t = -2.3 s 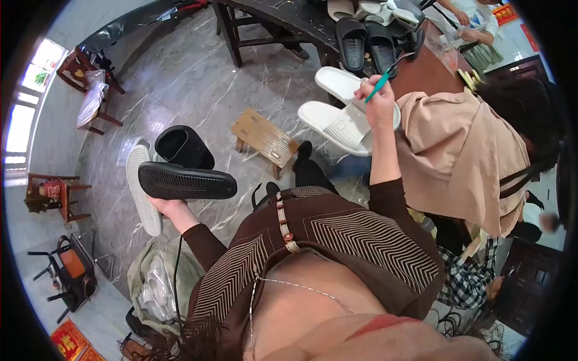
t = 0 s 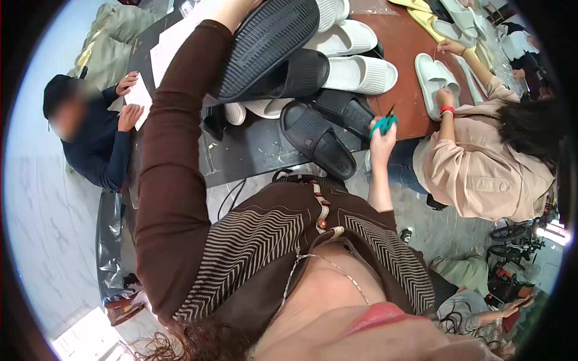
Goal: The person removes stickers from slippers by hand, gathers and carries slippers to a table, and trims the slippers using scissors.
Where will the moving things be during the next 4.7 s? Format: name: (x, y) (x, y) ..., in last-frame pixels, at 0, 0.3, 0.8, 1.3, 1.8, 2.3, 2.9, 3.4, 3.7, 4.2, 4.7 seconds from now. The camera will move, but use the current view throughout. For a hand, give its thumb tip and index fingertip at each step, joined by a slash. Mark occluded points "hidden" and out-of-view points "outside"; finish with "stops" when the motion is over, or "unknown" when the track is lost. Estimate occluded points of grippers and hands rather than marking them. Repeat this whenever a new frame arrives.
teal-handled scissors: (386, 122) (371, 150) (362, 138) (367, 139) (371, 140) (367, 154) (363, 144) (372, 104) (372, 99) (421, 108) (356, 119)
black slipper: (316, 140) (316, 140) (316, 140) (316, 140) (340, 138) (337, 148) (339, 146) (332, 139) (327, 140) (307, 143) (258, 137)
black slipper: (348, 111) (348, 111) (348, 111) (348, 111) (348, 111) (348, 111) (348, 111) (352, 103) (352, 106) (384, 105) (327, 131)
black slipper: (266, 47) (286, 34) (298, 57) stops
black slipper: (289, 76) (304, 67) (309, 89) stops
pair of white slippers: (331, 12) (336, 1) (277, 12) hidden hidden hidden hidden hidden hidden hidden hidden
right hand: (375, 126)/(378, 125) (360, 149)/(367, 146) (353, 140)/(364, 134) unknown

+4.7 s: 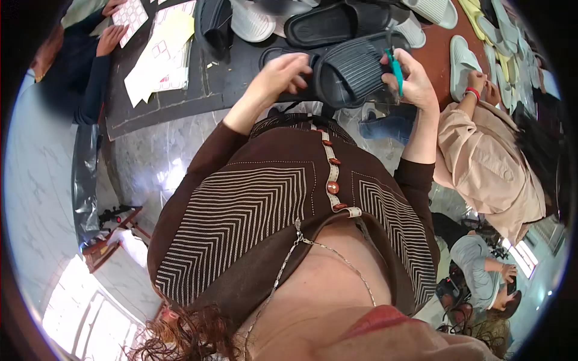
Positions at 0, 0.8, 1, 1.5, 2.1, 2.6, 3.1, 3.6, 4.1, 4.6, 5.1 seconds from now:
teal-handled scissors: (395, 66) (418, 133) (431, 143) (401, 100) (460, 112) (482, 44) (385, 88) (416, 82) (410, 77) (404, 71) (414, 90)
black slipper: (275, 58) (275, 58) (304, 77) (300, 77) (401, 2) outside stops
black slipper: (359, 69) (389, 78) (379, 107) (363, 104) (427, 73) (471, 0) stops
black slipper: outside outside outside outside outside outside outside (366, 15) (367, 35) (372, 39) (375, 49)
left hand: (305, 68)/(307, 64) (341, 97)/(341, 87) (273, 67)/(265, 60) (267, 64)/(266, 57) (294, 12)/(305, 7) (331, 41)/(330, 35) outside (342, 27)/(352, 8) (338, 56)/(346, 50) (340, 56)/(350, 48) (347, 56)/(363, 50)
right hand: (384, 77)/(384, 62) (406, 129)/(414, 123) (418, 142)/(424, 135) (393, 108)/(394, 98) (446, 109)/(450, 101) (474, 31)/(473, 32) (375, 87)/(376, 84) (401, 84)/(405, 75) (414, 86)/(419, 77) (405, 82)/(414, 74) (410, 96)/(404, 90)

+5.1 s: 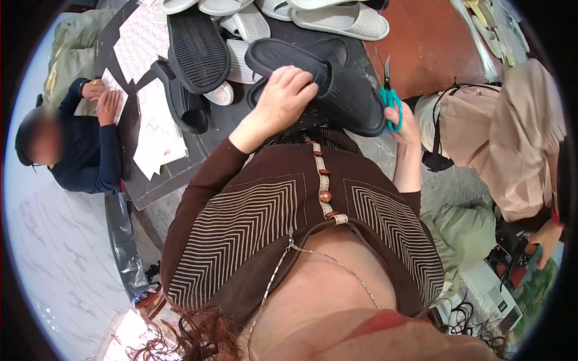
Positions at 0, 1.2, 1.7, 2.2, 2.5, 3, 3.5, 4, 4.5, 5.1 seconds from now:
teal-handled scissors: (389, 97) (394, 152) (386, 186) (372, 156) (405, 104) (365, 68) (368, 77) (373, 57) (372, 39) (379, 51)
black slipper: (318, 87) (345, 112) (353, 150) (348, 113) (394, 48) outside stops
black slipper: (327, 52) (302, 82) (322, 77) (333, 53) outside outside stops
left hand: (302, 97)/(314, 86) (289, 62)/(282, 38) (306, 95)/(297, 67) (307, 93)/(305, 66) (293, 78)/(291, 58) (312, 5)/outside outside (339, 8)/(335, 2) (338, 12)/(328, 8) (337, 21)/(331, 15)
right hand: (386, 107)/(380, 101) (385, 155)/(388, 152) (374, 185)/(377, 184) (361, 155)/(367, 148) (396, 96)/(400, 88) (364, 61)/(360, 63) (364, 76)/(352, 76) (378, 58)/(358, 62) (379, 39)/(359, 44) (366, 50)/(364, 54)

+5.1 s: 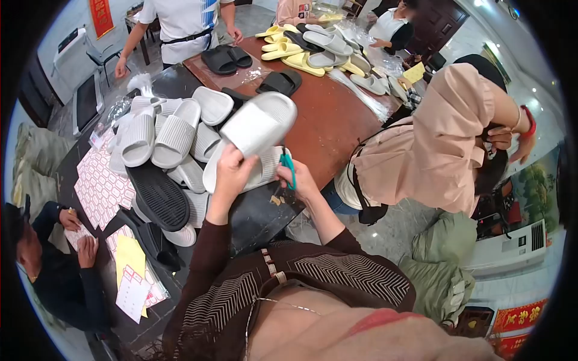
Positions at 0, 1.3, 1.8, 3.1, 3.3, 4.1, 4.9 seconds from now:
teal-handled scissors: (287, 164) (322, 249) (315, 249) (332, 242) (335, 245) (324, 240) (318, 222)
white slipper: (253, 134) (273, 236) (267, 234) (284, 200) (284, 212) (289, 167) (340, 104)
white slipper: (264, 169) (260, 171) (259, 176) (218, 201) (213, 192) (262, 142) (337, 121)
black slipper: (237, 97) (237, 97) (237, 97) (237, 97) (237, 97) (237, 97) (276, 118)
left hand: (253, 158)/(249, 155) (249, 163)/(252, 150) (245, 167)/(241, 166) (230, 218)/(217, 201) (228, 216)/(214, 200) (268, 166)/(262, 151) (275, 144)/(267, 140)
right hand: (279, 168)/(279, 172) (314, 255)/(319, 249) (309, 253)/(314, 245) (324, 247)/(326, 245) (326, 249)/(328, 248) (314, 246)/(314, 244) (312, 231)/(312, 223)

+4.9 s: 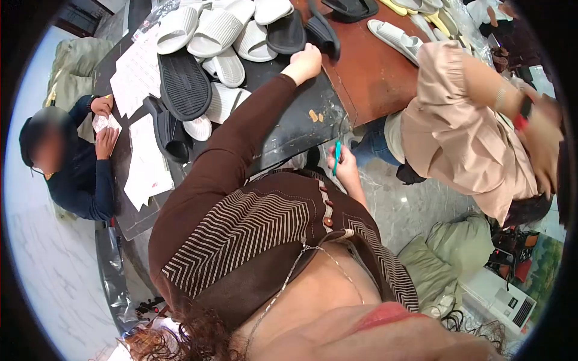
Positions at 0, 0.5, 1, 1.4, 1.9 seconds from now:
teal-handled scissors: (338, 152) (295, 139) (277, 136) (272, 130) (305, 114)
black slipper: (322, 33) (312, 94) (303, 100) (297, 96) (294, 97)
black slipper: (286, 32) (286, 32) (286, 32) (286, 32) (285, 70)
left hand: (317, 60)/(310, 54) (284, 94)/(283, 92) (268, 101)/(266, 99) (262, 101)/(261, 99) (245, 89)/(241, 77)
right hand: (327, 159)/(331, 150) (289, 156)/(284, 144) (275, 143)/(269, 146) (267, 139)/(265, 141) (288, 124)/(296, 119)

